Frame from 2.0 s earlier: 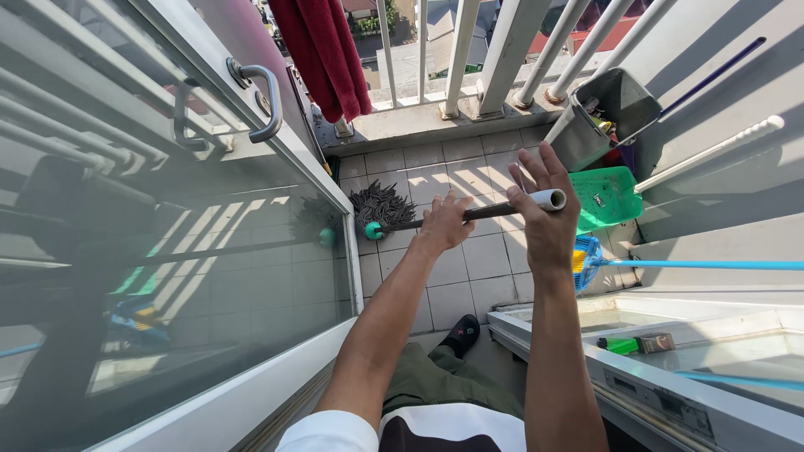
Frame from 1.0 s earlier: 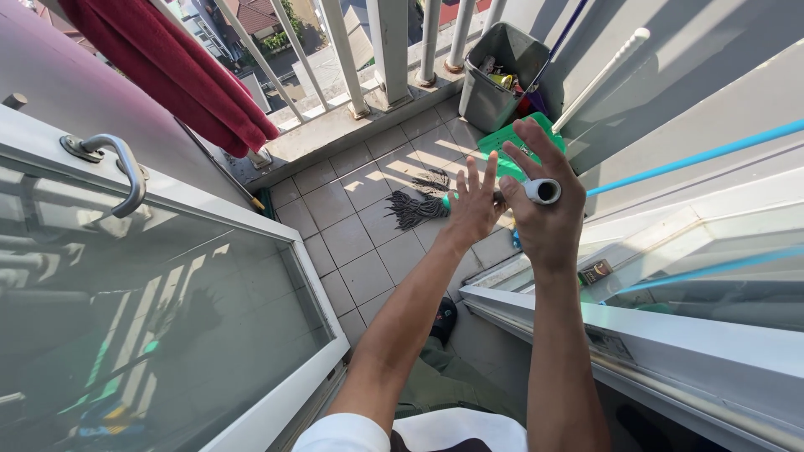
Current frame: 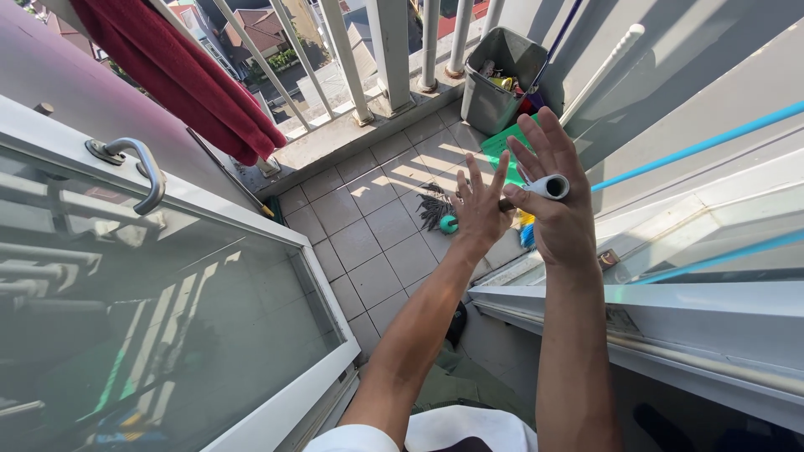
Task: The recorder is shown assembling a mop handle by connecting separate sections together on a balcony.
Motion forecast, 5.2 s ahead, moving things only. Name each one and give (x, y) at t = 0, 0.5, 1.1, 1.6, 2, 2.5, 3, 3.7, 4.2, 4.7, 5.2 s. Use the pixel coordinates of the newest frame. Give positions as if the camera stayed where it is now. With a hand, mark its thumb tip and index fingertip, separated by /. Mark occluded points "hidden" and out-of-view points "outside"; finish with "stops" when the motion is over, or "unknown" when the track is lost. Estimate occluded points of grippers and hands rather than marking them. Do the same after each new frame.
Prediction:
grey string mop with long handle: (477, 213) (399, 273) (344, 332) (333, 350) (344, 357) (366, 368) (402, 390) (464, 357) (462, 365) (427, 391) (361, 404)
left hand: (513, 209)/(508, 156) (459, 251)/(447, 200) (413, 294)/(396, 248) (403, 310)/(388, 280) (407, 319)/(390, 292) (427, 328)/(398, 308) (462, 332)/(442, 299) (527, 333)/(508, 291) (524, 354)/(504, 303) (479, 367)/(488, 323) (434, 375)/(438, 346)
right hand: (507, 196)/(543, 113) (449, 246)/(482, 164) (395, 298)/(419, 222) (375, 345)/(396, 262) (378, 368)/(392, 282) (432, 402)/(431, 323) (474, 437)/(473, 370) (494, 423)/(514, 369) (454, 423)/(461, 388) outside/(476, 423) (432, 448)/(452, 405)

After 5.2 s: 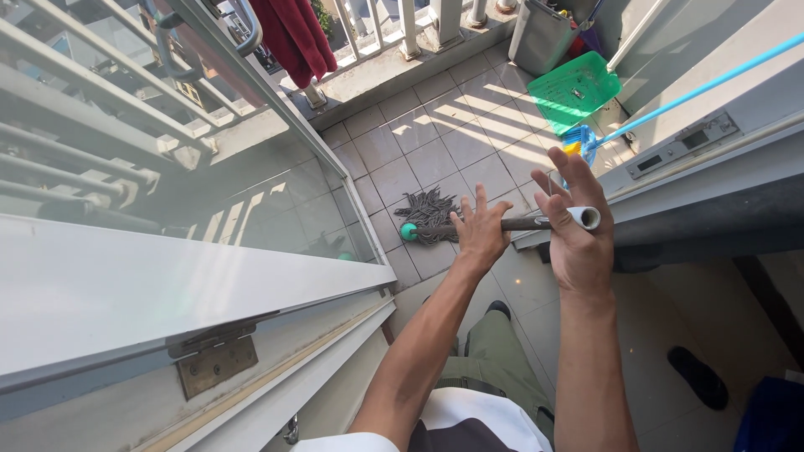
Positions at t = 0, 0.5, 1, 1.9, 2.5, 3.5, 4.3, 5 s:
grey string mop with long handle: (452, 230) (424, 246) (434, 260) (435, 217) (386, 146) (377, 112) (456, 179) (479, 211)
left hand: (508, 232)/(512, 205) (466, 242)/(465, 217) (477, 247)/(451, 228) (463, 224)/(453, 210) (416, 156)/(409, 148) (413, 141)/(403, 129) (493, 192)/(485, 164) (503, 231)/(490, 210)
right hand: (553, 201)/(575, 160) (478, 246)/(473, 206) (483, 287)/(466, 253) (486, 258)/(466, 228) (415, 173)/(400, 149) (409, 147)/(405, 143) (515, 210)/(505, 194) (530, 259)/(509, 244)

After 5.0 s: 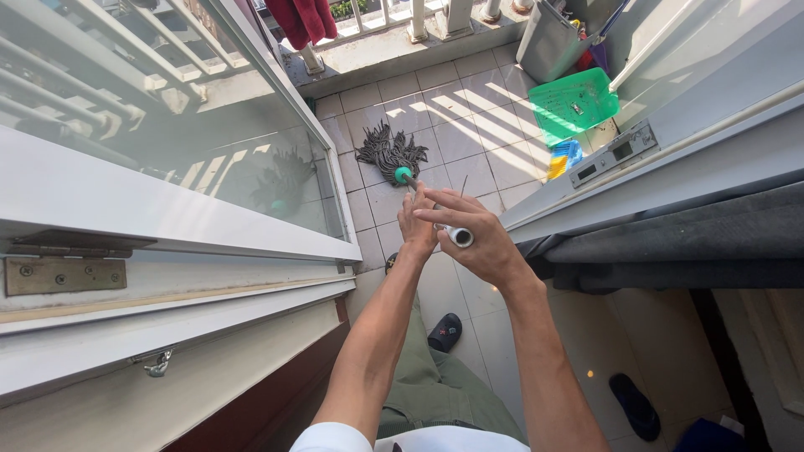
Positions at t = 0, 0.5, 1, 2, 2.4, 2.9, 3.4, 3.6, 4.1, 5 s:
grey string mop with long handle: (416, 188) (405, 141) (394, 89) (383, 49) (387, 79) (415, 140) (446, 173) (454, 175) (459, 141) (461, 32)
left hand: (447, 218)/(441, 195) (439, 180)/(429, 161) (421, 118)/(425, 113) (412, 88)/(410, 79) (422, 115)/(415, 106) (456, 174)/(454, 156) (494, 194)/(487, 173) (494, 204)/(489, 180) (490, 185)/(490, 161) (482, 77)/(480, 71)
right hand: (438, 237)/(418, 217) (415, 191)/(397, 169) (409, 122)/(391, 94) (390, 85)/(385, 58) (394, 126)/(388, 87) (433, 173)/(430, 135) (471, 199)/(473, 163) (473, 204)/(474, 173) (477, 175)/(479, 147) (463, 58)/(465, 29)

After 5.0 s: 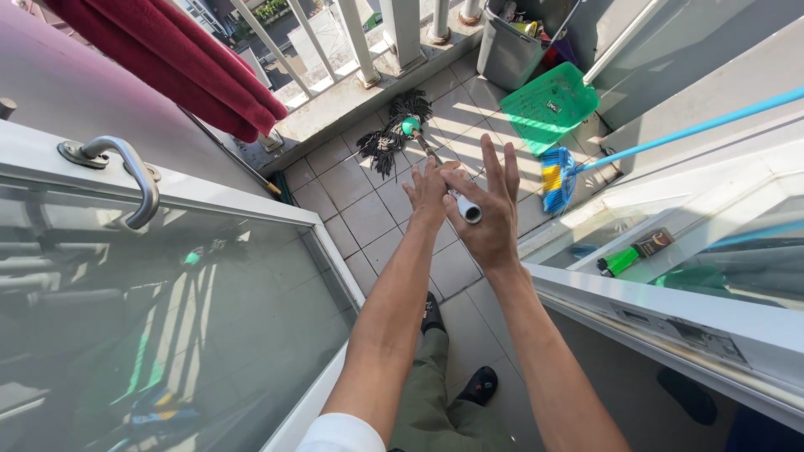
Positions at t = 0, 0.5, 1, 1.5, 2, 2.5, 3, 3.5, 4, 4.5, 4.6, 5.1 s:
grey string mop with long handle: (428, 151) (423, 149) (416, 183) (380, 232) (359, 264) (362, 266) (383, 253) (444, 198) (535, 147) (574, 165) (571, 178) (504, 260)
left hand: (463, 176)/(457, 164) (464, 181)/(454, 170) (464, 210)/(479, 188) (437, 232)/(448, 213) (419, 244)/(424, 228) (420, 246)/(421, 228) (443, 233)/(443, 216) (493, 202)/(496, 170) (563, 164)/(558, 142) (594, 193)/(599, 164) (592, 202)/(600, 176) (549, 256)/(560, 225)
right hand: (447, 205)/(442, 179) (440, 215)/(442, 202) (488, 243)/(482, 231) (476, 234)/(469, 213) (445, 251)/(456, 195) (443, 251)/(512, 188) (483, 233)/(489, 183) (539, 192)/(540, 151) (598, 156)/(602, 127) (653, 174)/(661, 142) (663, 190)/(673, 156) (636, 302)/(659, 262)

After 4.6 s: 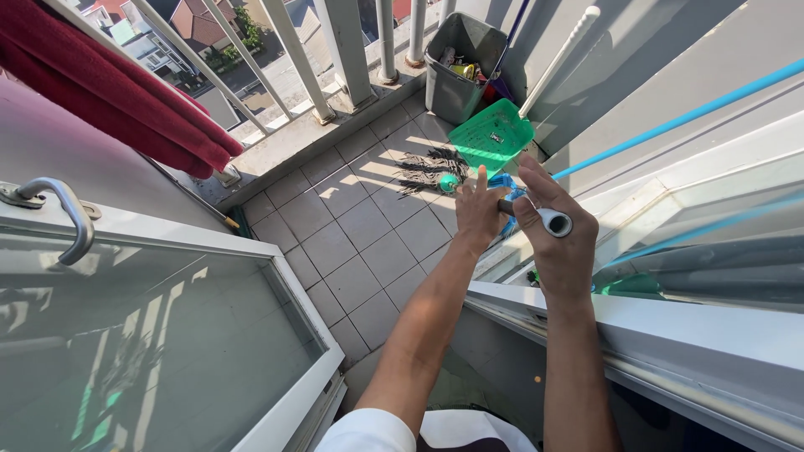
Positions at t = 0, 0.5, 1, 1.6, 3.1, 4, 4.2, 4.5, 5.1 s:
grey string mop with long handle: (472, 192) (418, 268) (350, 340) (324, 366) (465, 254) (395, 366) (364, 398) (333, 432) outside
left hand: (507, 213)/(511, 189) (472, 263)/(478, 235) (416, 312)/(418, 282) (388, 326)/(386, 300) (515, 245)/(505, 210) (455, 330)/(432, 283) (428, 353)/(403, 310) (399, 374)/(375, 333) (391, 398)/(368, 362)
right hand: (514, 199)/(522, 170) (493, 292)/(507, 258) (434, 344)/(442, 305) (386, 358)/(387, 320) (487, 279)/(483, 242) (434, 416)/(479, 330) (411, 443)/(449, 357) outside/(408, 381) outside

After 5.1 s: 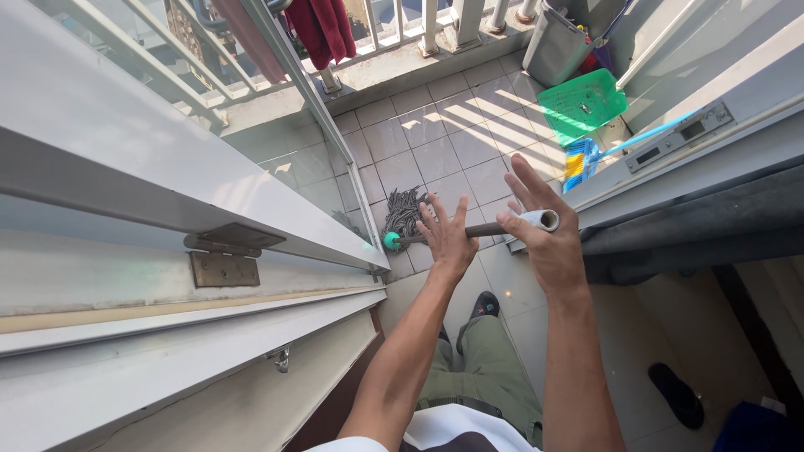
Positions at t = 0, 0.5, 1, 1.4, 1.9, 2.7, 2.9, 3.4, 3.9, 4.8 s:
grey string mop with long handle: (435, 235) (484, 256) (541, 286) (536, 319) (504, 318) (428, 220) (412, 190) (385, 129) (383, 110) (372, 56)
left hand: (473, 236)/(465, 197) (528, 263)/(530, 217) (572, 289)/(574, 254) (556, 320)/(573, 282) (523, 315)/(531, 286) (439, 241)/(439, 225) (425, 214)/(424, 197) (413, 156)/(402, 137) (409, 137)/(410, 126) (397, 83)/(392, 76)
right hand: (501, 221)/(518, 162) (563, 264)/(589, 197) (612, 335)/(639, 285) (636, 373)/(682, 336) (613, 365)/(655, 332) (465, 284)/(456, 278) (442, 238)/(436, 233) (408, 174)/(397, 172) (411, 144)/(399, 139) (404, 82)/(393, 71)

